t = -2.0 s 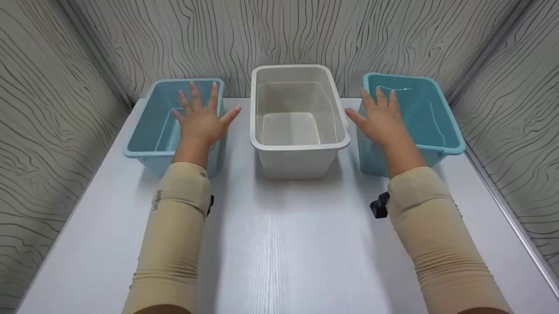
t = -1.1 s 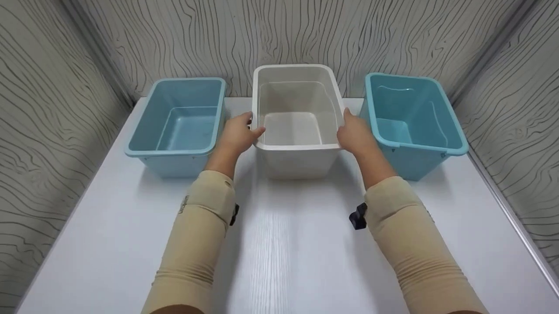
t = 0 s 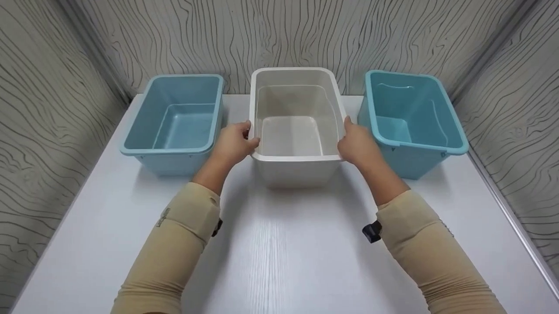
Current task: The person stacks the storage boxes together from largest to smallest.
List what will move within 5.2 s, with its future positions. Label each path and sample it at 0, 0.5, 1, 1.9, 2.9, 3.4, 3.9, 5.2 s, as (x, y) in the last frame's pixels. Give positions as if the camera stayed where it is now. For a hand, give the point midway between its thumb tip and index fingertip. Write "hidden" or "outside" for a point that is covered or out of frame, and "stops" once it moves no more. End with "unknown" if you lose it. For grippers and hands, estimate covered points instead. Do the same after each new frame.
light blue plastic storage box: (176, 125) (176, 125) (176, 125) (176, 125) (179, 125) (180, 130) (185, 136) (184, 133)
left hand: (265, 140) (264, 139) (254, 135) (176, 121) (142, 146) unknown
right hand: (352, 135) (353, 135) (343, 131) (286, 119) (241, 141) (221, 159) (231, 161) (234, 160)

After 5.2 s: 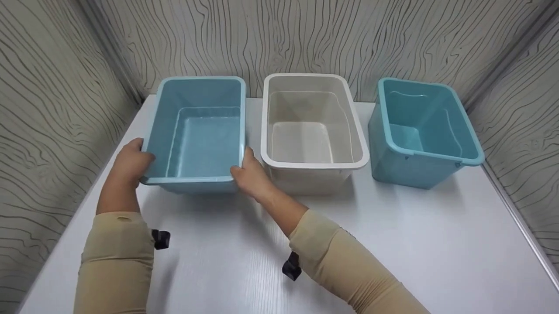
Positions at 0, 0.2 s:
left hand: (158, 155) (150, 146)

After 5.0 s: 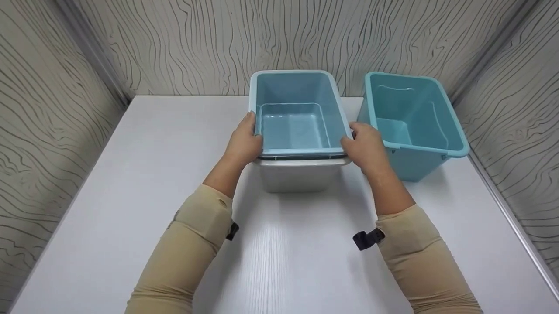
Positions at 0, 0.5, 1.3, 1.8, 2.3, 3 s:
white plastic storage box: (300, 169) (299, 168) (292, 160) (287, 155) stops
light blue plastic storage box: (297, 115) (296, 116) (290, 108) (287, 103) stops
left hand: (261, 130) (261, 134) (254, 127) (251, 122) (251, 121) (265, 115)
right hand: (350, 140) (351, 141) (341, 131) (337, 125) (338, 125) (376, 112)

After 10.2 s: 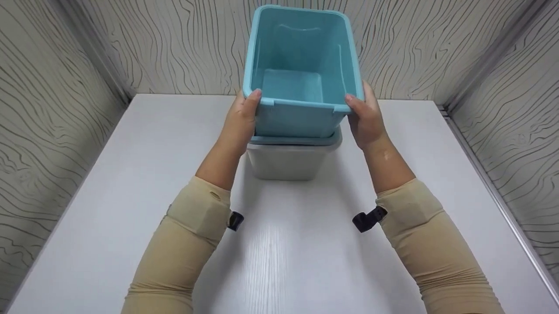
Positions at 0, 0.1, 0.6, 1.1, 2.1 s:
teal plastic storage box: hidden (301, 76) (296, 85) (291, 93) (290, 97)

